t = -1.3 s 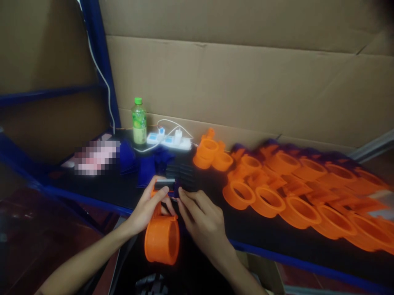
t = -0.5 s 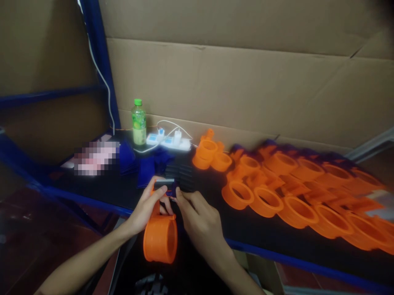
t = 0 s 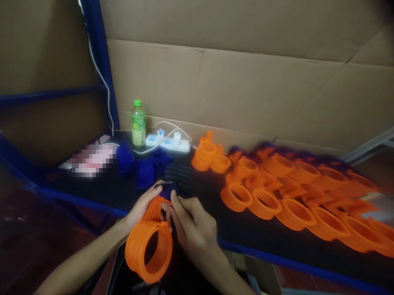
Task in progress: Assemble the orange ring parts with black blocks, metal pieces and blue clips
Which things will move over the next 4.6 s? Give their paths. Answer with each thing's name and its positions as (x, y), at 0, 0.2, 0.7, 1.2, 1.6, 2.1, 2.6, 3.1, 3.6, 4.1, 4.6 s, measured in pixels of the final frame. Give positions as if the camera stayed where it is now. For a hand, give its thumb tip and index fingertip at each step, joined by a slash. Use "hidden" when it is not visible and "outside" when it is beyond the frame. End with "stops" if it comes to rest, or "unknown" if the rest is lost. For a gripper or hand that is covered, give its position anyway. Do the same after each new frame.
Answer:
orange ring part: (150, 242) (150, 239) (152, 248) (164, 253) (153, 242) (158, 219) (182, 209) (184, 215) (185, 220) (186, 221) (186, 226)
small blue clip: (168, 193) (166, 191) (174, 205) (171, 202) (155, 195) (149, 180) (170, 172) (167, 184) (168, 188) (169, 196) (169, 205)
large blue clip cover: hidden hidden hidden hidden hidden (163, 147) (187, 180) (194, 192) (192, 197) (194, 203) (196, 217)
left hand: (162, 185)/(173, 197) (159, 182)/(170, 211) (164, 205)/(172, 194) (165, 204)/(170, 186) (157, 190)/(170, 183) (151, 176)/(160, 168) (174, 171)/(175, 159) (175, 184)/(170, 165) (176, 190)/(173, 169) (180, 200)/(173, 170) (180, 210)/(175, 173)
right hand: (177, 209)/(172, 191) (177, 205)/(173, 186) (176, 203)/(170, 190) (178, 175)/(173, 183) (145, 162)/(157, 165) (170, 144)/(172, 148) (185, 190)/(194, 181) (190, 194)/(194, 183) (186, 200)/(190, 187) (187, 204)/(191, 190) (194, 195)/(191, 191)

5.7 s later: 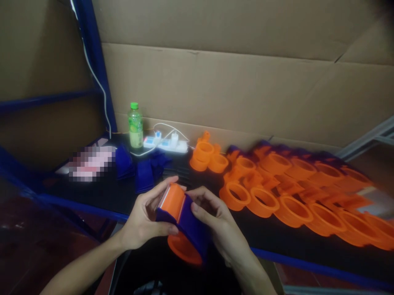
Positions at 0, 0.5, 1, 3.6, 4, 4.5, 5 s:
orange ring part: (182, 228) (182, 226) (183, 226) hidden (255, 158) stops
orange ring part: (218, 162) (218, 162) (218, 162) (218, 162) (217, 161) (175, 201) (165, 202)
small blue clip: (165, 217) (165, 228) (166, 228) hidden hidden hidden hidden
large blue clip cover: (195, 227) (197, 234) (198, 233) hidden (241, 144) stops
thin metal strip: (164, 197) (164, 206) (164, 206) hidden hidden hidden hidden
left hand: (176, 229)/(174, 177) (178, 242)/(176, 182) (178, 247)/(178, 183) (173, 189)/(179, 188) (173, 188)/(179, 188) (158, 181)/(174, 174) (154, 175)/(165, 183)
right hand: (191, 202)/(186, 197) (194, 206)/(189, 204) (196, 206)/(192, 208) unknown

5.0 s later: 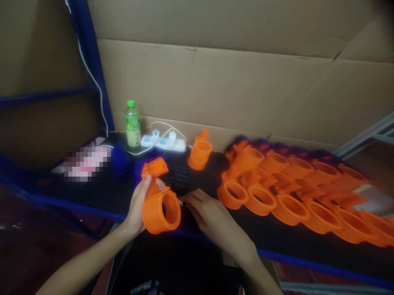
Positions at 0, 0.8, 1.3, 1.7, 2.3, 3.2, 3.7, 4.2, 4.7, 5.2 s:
orange ring part: (160, 202) (158, 207) (159, 207) (160, 211) (163, 221) (163, 234) (160, 249) (154, 225) (152, 224) (166, 240)
thin metal strip: hidden hidden hidden (187, 193) (196, 186) (199, 191) (193, 201) (170, 174) (166, 173) (177, 182)
left hand: (150, 174)/(161, 182) (153, 176)/(161, 187) (155, 177)/(161, 186) (156, 178)/(165, 193) (166, 184)/(172, 200) (174, 190)/(172, 213) (178, 205)/(175, 230) (159, 180)/(165, 205) (159, 180)/(170, 183) (176, 194)/(178, 188)
right hand: (190, 204)/(178, 200) (189, 201)/(180, 202) (188, 206)/(178, 200) (196, 195)/(193, 195) (204, 191)/(201, 188) (210, 196)/(202, 190) (196, 209)/(188, 191) (192, 187)/(188, 182) (196, 193)/(193, 189) (196, 197)/(189, 187)

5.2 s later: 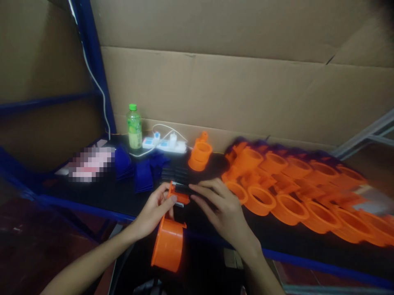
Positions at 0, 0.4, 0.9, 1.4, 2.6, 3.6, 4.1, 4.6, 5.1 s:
orange ring part: (169, 234) (171, 236) (163, 228) (164, 229) (173, 223) (169, 236) (156, 256) (162, 262) (166, 222)
thin metal strip: (178, 183) (175, 184) (170, 178) (170, 179) (168, 176) (169, 181) hidden hidden hidden
black block: (183, 189) (176, 190) (170, 183) (171, 184) (169, 180) (169, 185) (178, 204) (181, 207) hidden
small blue clip: hidden hidden hidden hidden (181, 185) (176, 190) (185, 214) (190, 220) (158, 183)
left hand: (177, 194)/(180, 188) (177, 196)/(180, 185) (168, 183)/(175, 188) (169, 184)/(175, 186) (169, 181)/(175, 182) (170, 185)/(175, 210) (170, 205)/(183, 219) (177, 212)/(188, 214) (160, 184)/(173, 186)
right hand: (196, 196)/(190, 187) (190, 198)/(184, 186) (171, 158)/(162, 155) (166, 160)/(162, 158) (187, 191)/(183, 188) (186, 198)/(179, 195) (183, 211)/(174, 190) (182, 209)/(173, 191) (157, 145)/(154, 156)

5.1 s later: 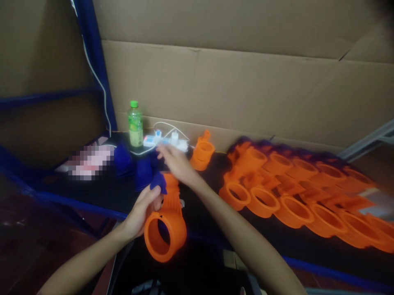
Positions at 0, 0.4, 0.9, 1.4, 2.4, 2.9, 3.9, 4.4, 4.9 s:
orange ring part: (166, 223) (161, 212) (168, 203) (175, 206) (178, 218) (176, 223) (231, 147) (226, 157) (224, 159)
small blue clip: (158, 183) (142, 178) (145, 176) (150, 183) (163, 215) (161, 225) hidden hidden hidden
large blue clip cover: hidden hidden (164, 158) (183, 186) (192, 221) (190, 231) (223, 132) (219, 146) (220, 147)
left hand: (160, 184)/(174, 186) (141, 176)/(166, 181) (149, 175)/(160, 172) (157, 181)/(157, 171) (177, 225)/(171, 184) (173, 243)/(174, 191) (165, 191)/(176, 180) (168, 192)/(182, 192) (172, 195)/(186, 198)
right hand: (158, 144)/(155, 155) (149, 150)/(153, 159) (165, 162)/(165, 162) (177, 193)/(173, 173) (186, 199)/(183, 192) (185, 207)/(186, 203) (226, 146)/(233, 140) (220, 155)/(230, 154) (220, 157)/(229, 156)

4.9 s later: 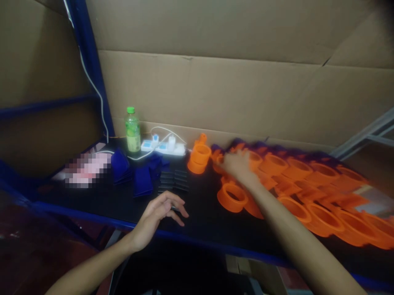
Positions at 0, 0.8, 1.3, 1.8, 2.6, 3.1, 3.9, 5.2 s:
orange ring part: (201, 151) (201, 151) (201, 151) (201, 151) (183, 163) (159, 194) (164, 199) (166, 205)
thin metal strip: hidden hidden hidden hidden hidden hidden (185, 195) (203, 180)
left hand: (170, 200)/(183, 203) (172, 201)/(184, 205) (173, 201)/(184, 206) (173, 202)/(184, 207) (159, 188)/(174, 178) (148, 186)/(159, 173) (154, 188)/(164, 177) (156, 193)/(170, 181)

